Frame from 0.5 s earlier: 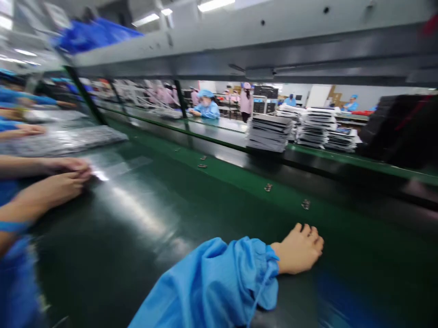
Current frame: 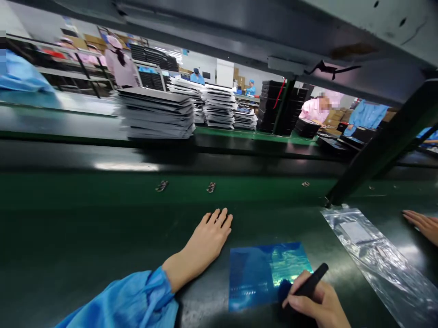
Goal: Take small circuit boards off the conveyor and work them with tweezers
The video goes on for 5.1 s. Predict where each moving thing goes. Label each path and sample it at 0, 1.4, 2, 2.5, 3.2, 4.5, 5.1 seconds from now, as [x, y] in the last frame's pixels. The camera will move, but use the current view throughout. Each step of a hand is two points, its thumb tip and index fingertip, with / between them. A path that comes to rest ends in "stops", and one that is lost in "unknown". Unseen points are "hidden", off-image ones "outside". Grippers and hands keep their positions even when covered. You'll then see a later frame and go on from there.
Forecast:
black tweezers: hidden [300, 271] [299, 278] [298, 277] [322, 265] [315, 261] [317, 262]
small circuit board with wire: [306, 184] [306, 184] [306, 184] [306, 184] [306, 184] hidden [271, 248]
left hand: [227, 228]/[232, 218] outside/[264, 307] outside/[265, 307] outside/[264, 306] [259, 242]/[258, 232] [269, 194]/[266, 189] [264, 249]/[271, 242]

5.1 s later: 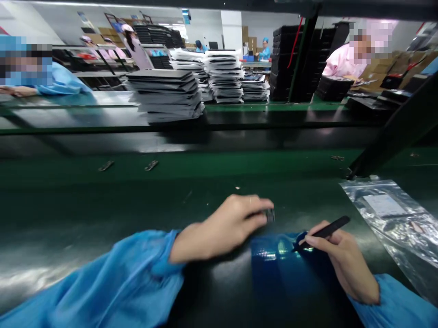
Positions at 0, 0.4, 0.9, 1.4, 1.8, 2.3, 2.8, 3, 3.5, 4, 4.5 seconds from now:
black tweezers: [325, 231] [312, 245] [282, 292] [281, 295] [281, 295] [282, 296] [281, 296] [281, 295] [281, 295] [281, 296] [305, 284]
small circuit board with wire: [268, 215] outside outside outside outside outside [228, 327] [229, 327] [228, 327] [229, 327] [226, 311]
left hand: [265, 216]/[274, 210] outside/[256, 320] outside outside outside outside outside outside outside outside outside/[254, 321]
right hand: [305, 234]/[307, 238] [290, 249]/[293, 256] [253, 308]/[258, 314] [252, 313]/[256, 322] [252, 313]/[252, 319] [253, 314]/[254, 324] [252, 314]/[253, 323] [252, 313]/[252, 323] [252, 312]/[252, 322] [252, 313]/[252, 323] [274, 297]/[277, 302]

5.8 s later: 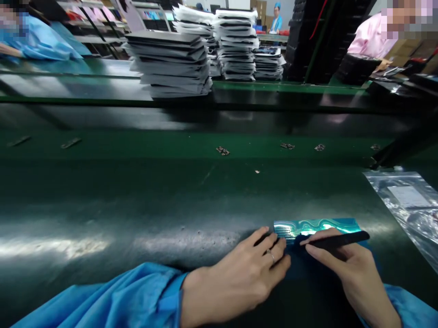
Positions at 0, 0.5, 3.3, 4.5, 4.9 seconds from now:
black tweezers: [335, 241] [335, 238] hidden [324, 259] [324, 260]
small circuit board with wire: [320, 148] [320, 148] hidden [279, 274] [279, 273]
left hand: [279, 279]/[292, 260] [279, 269]/[292, 253] [295, 246]/[299, 250] [270, 312]/[285, 285] [269, 310]/[285, 286]

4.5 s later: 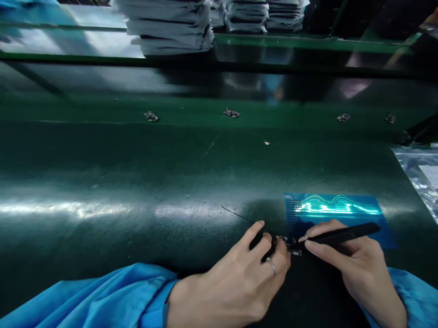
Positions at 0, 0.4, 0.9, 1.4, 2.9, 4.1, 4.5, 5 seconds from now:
black tweezers: [340, 235] [340, 236] [341, 235] [342, 235] [363, 209] [352, 203] [355, 196] [354, 196]
small circuit board with wire: [290, 246] [290, 244] [289, 243] [289, 243] hidden [175, 97] stops
left hand: [277, 277]/[292, 255] [276, 275]/[292, 256] [275, 275]/[291, 257] [276, 276]/[292, 256] [257, 131]/[269, 125] [293, 229]/[303, 217] [291, 221]/[299, 213] [266, 121]/[264, 118]
right hand: [306, 239]/[305, 241] [305, 240]/[305, 242] [305, 240]/[305, 242] [307, 238]/[307, 240] [336, 212]/[333, 216] [318, 202]/[319, 202] [327, 197]/[327, 199] [329, 195]/[325, 201]

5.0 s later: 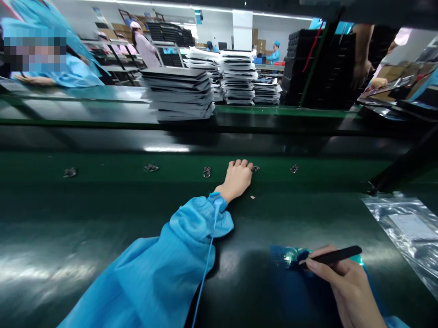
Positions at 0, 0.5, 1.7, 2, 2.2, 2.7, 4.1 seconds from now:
black tweezers: [332, 257] [330, 258] [330, 258] [330, 257] [329, 256] [332, 258] outside
small circuit board with wire: [255, 168] [255, 168] [255, 168] [255, 168] [214, 175] outside outside
left hand: [253, 174]/[251, 171] [253, 176]/[260, 171] [222, 175]/[229, 168] [218, 176]/[214, 172] [218, 174]/[215, 172] outside outside
right hand: [309, 257]/[308, 263] [307, 259]/[307, 269] [306, 259]/[308, 267] [307, 259]/[308, 264] [305, 259]/[307, 264] [307, 260]/[310, 263] outside

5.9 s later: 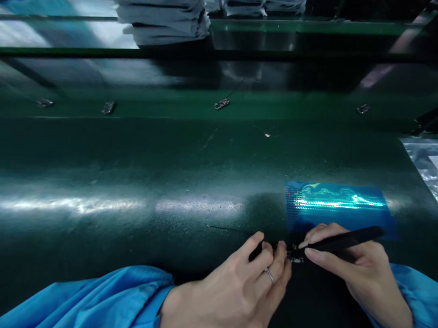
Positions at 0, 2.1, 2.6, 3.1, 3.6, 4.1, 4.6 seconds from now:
black tweezers: [342, 241] hidden [360, 207] [351, 193] [352, 192] [354, 185] [354, 184]
small circuit board with wire: [295, 255] [250, 97] [214, 95] stops
left hand: [281, 298]/[295, 267] [262, 130]/[270, 128] [281, 233]/[298, 216] [290, 223]/[302, 213] [289, 222]/[300, 210] [289, 216]/[300, 206] [282, 119]/[282, 118]

